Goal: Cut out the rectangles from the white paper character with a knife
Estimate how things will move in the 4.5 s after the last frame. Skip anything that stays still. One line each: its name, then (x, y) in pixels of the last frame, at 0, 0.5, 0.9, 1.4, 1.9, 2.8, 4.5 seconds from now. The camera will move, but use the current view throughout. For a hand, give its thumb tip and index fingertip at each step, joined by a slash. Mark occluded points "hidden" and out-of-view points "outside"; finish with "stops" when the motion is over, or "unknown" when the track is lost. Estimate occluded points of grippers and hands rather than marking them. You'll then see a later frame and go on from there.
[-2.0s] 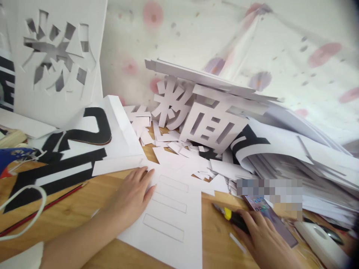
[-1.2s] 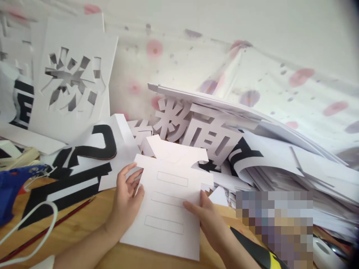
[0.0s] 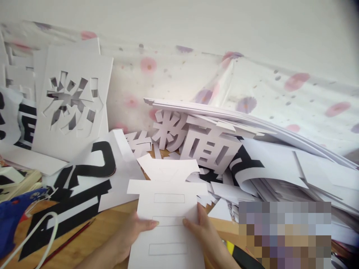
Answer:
white paper character with drawn rectangles: (168, 215) (175, 206) (166, 193) (167, 194) (165, 192) (169, 197) (135, 183)
yellow and black utility knife: (240, 256) (240, 256) (240, 256) (240, 256) (240, 256) (240, 256) (226, 255)
left hand: (161, 221)/(165, 205) (163, 224)/(168, 210) (160, 211)/(160, 201) (165, 221)/(164, 205) (159, 214)/(158, 196) (155, 205)/(155, 198) (149, 214)/(160, 211)
right hand: (186, 217)/(187, 197) (193, 210)/(194, 197) (184, 215)/(186, 200) (187, 214)/(187, 202) (185, 215)/(182, 204) (191, 225)/(185, 211) (216, 227)/(218, 227)

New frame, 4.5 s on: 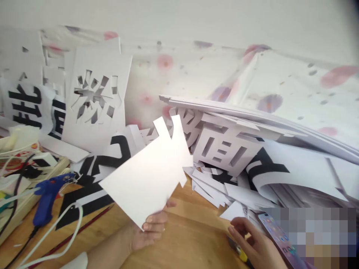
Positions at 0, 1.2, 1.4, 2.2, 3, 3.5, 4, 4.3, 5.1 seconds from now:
white paper character with drawn rectangles: (150, 176) (179, 203) (180, 203) (179, 202) (178, 200) (178, 200) (179, 202) stops
yellow and black utility knife: (242, 255) (227, 242) (224, 240) (176, 217) (171, 215) (170, 215) (172, 217) (174, 218) (180, 221)
left hand: (163, 206)/(173, 204) (160, 193)/(160, 189) (159, 196)/(156, 184) (160, 197)/(157, 182) (158, 191)/(155, 184) (157, 190)/(156, 183) (158, 190)/(155, 187) stops

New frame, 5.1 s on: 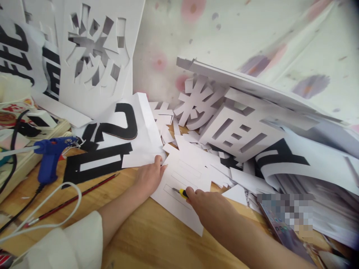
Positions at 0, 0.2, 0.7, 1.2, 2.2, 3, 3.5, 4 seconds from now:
white paper character with drawn rectangles: (185, 180) (185, 180) (185, 181) (185, 183) (181, 187) stops
yellow and black utility knife: (188, 196) (189, 197) (193, 200) (198, 204) (189, 208) (198, 216) (200, 217) hidden
left hand: (164, 165)/(160, 163) (164, 165)/(160, 163) (164, 165)/(160, 163) (165, 166)/(160, 165) (173, 172)/(180, 162) stops
right hand: (208, 210)/(195, 207) (212, 212)/(196, 206) (213, 210)/(201, 208) (216, 215)/(203, 210) (199, 216)/(192, 213) (206, 230)/(202, 213) (208, 230)/(204, 213) unknown

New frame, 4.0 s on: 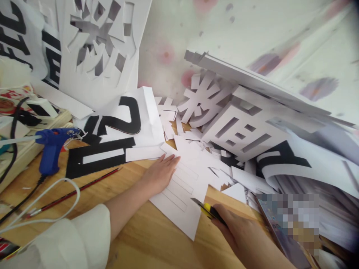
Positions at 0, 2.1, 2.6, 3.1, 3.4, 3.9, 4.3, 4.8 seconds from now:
yellow and black utility knife: hidden (204, 212) (176, 198) (172, 196) (174, 198) (183, 205) (197, 216) (206, 219)
left hand: (175, 168)/(180, 159) (168, 161)/(175, 151) (167, 165)/(172, 154) (164, 164)/(172, 155) stops

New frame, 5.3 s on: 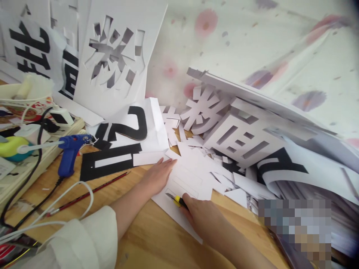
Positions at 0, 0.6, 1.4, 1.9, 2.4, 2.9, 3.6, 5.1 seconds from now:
white paper character with drawn rectangles: (188, 185) (188, 185) (185, 186) (186, 187) (189, 193) (186, 191) (189, 190) (176, 206)
yellow and black utility knife: (183, 203) (180, 202) (203, 220) (208, 224) (212, 233) (214, 211) (221, 191) (169, 183)
left hand: (170, 169)/(177, 162) (169, 170)/(177, 162) (170, 169)/(177, 163) (170, 169)/(176, 163) (172, 172)/(181, 164) (171, 170)/(178, 162) (170, 166)/(174, 159) (152, 201)/(157, 163)
right hand: (185, 206)/(187, 211) (183, 206)/(182, 208) (205, 226)/(204, 217) (211, 225)/(208, 210) (224, 231)/(218, 217) (213, 213)/(219, 222) (224, 198)/(218, 183) (166, 185)/(172, 186)

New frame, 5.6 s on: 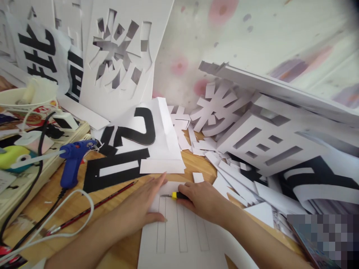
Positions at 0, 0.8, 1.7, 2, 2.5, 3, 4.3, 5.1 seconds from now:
white paper character with drawn rectangles: (191, 228) (190, 228) (190, 229) (190, 229) (190, 229) (190, 229) (191, 228) (190, 218)
yellow and black utility knife: (181, 196) (180, 197) (175, 196) (175, 196) (179, 195) (181, 197) (186, 195) (248, 200)
left hand: (163, 216)/(166, 173) (163, 217)/(167, 173) (162, 217)/(165, 173) (162, 216)/(165, 176) (161, 216)/(165, 173) (162, 218)/(166, 172) (162, 217)/(166, 175) (156, 192)/(161, 162)
right hand: (178, 198)/(185, 199) (177, 199)/(184, 199) (176, 198)/(184, 200) (179, 199)/(185, 200) (182, 199)/(188, 200) (178, 200)/(185, 202) (185, 197)/(193, 200) (247, 199)/(252, 195)

